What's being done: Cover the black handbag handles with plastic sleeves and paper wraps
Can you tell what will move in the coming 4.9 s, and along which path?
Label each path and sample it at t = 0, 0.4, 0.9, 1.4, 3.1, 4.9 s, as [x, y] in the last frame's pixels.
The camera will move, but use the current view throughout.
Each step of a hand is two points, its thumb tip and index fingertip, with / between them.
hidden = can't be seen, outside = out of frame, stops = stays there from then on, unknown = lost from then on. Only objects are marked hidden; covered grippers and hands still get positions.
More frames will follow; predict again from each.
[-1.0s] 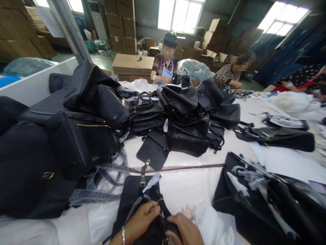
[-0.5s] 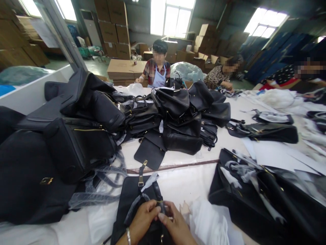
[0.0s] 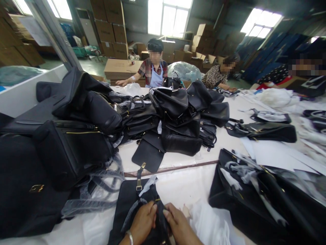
black leather backpack: [140, 223] [141, 222] [143, 215] [143, 214] [147, 222] outside
left hand: [158, 204]/[159, 215] [162, 208]/[164, 208] [161, 195]/[157, 204] [161, 195]/[161, 181] [165, 176]/[165, 179] outside
right hand: [165, 209]/[163, 217] [164, 220]/[160, 211] [186, 197]/[182, 196] [179, 204]/[176, 203] [205, 203]/[198, 203] outside

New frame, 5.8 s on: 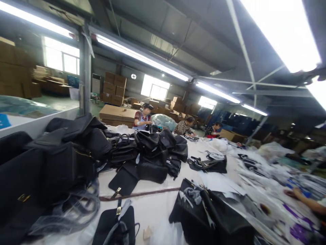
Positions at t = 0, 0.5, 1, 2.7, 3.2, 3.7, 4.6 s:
black leather backpack: [116, 233] [116, 233] outside outside outside outside outside

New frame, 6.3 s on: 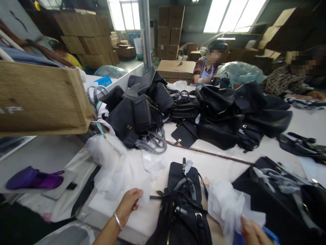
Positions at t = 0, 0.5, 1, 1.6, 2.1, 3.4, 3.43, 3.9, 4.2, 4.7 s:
black leather backpack: [181, 210] [181, 210] [181, 210] [181, 210] [181, 210] [182, 201] stops
clear plastic sleeve: [144, 193] [147, 199] [153, 197] [158, 205] [152, 214] [137, 204] [137, 204] [140, 203] stops
left hand: [143, 191]/[141, 197] [146, 193]/[142, 200] [130, 193]/[130, 191] [160, 212]/[156, 209] [150, 217]/[146, 218] [143, 201]/[138, 206] [143, 201]/[138, 206] [146, 201]/[142, 206] stops

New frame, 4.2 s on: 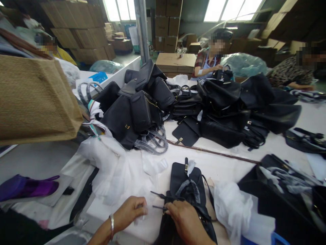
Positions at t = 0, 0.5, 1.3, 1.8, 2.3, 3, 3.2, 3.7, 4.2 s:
clear plastic sleeve: [142, 212] [142, 212] [151, 212] [165, 214] [172, 212] [179, 204] [178, 203] [174, 180] [174, 182]
left hand: [147, 211]/[145, 215] [148, 212]/[145, 215] [153, 213]/[151, 216] [162, 214]/[159, 221] [164, 211]/[162, 219] [171, 207]/[174, 211] [174, 199]/[176, 199] [138, 194]/[138, 190] [137, 200]/[137, 201]
right hand: [170, 213]/[168, 212] [171, 212]/[167, 210] [171, 217]/[170, 215] [173, 221]/[169, 209] [182, 218]/[176, 214] [180, 215]/[175, 203] [176, 206]/[173, 202] [192, 188]/[191, 188] [172, 197]/[173, 201]

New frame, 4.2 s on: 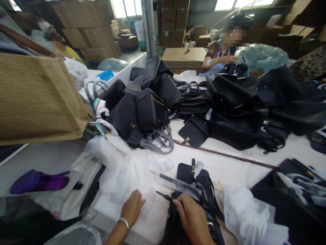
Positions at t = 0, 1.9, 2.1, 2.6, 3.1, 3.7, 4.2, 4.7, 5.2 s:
clear plastic sleeve: [146, 202] [178, 228] [175, 222] [166, 219] [162, 210] [156, 219] [150, 210] [153, 209] [155, 211]
left hand: [142, 201]/[142, 201] [179, 222]/[176, 230] [175, 217]/[173, 222] [158, 222]/[158, 221] [145, 210]/[153, 195] [159, 216]/[156, 218] [150, 205]/[148, 212] [155, 205]/[155, 211] [158, 208]/[159, 213]

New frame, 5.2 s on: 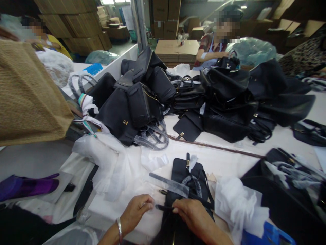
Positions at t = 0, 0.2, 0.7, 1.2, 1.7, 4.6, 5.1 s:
black leather backpack: [187, 204] [188, 205] [188, 204] [188, 202] [189, 203] [186, 197] [186, 197]
clear plastic sleeve: [151, 207] [153, 209] [153, 210] [157, 209] [158, 199] hidden hidden
long translucent plastic sleeve: hidden hidden hidden hidden hidden [201, 165] [191, 217]
left hand: [153, 204]/[154, 208] [156, 207]/[157, 210] [158, 206]/[159, 213] [163, 203]/[163, 213] [165, 195]/[165, 204] [153, 176]/[157, 178] unknown
right hand: [177, 208]/[175, 215] [174, 209]/[172, 214] [174, 208]/[171, 207] [172, 210]/[170, 210] [174, 206]/[173, 203] unknown

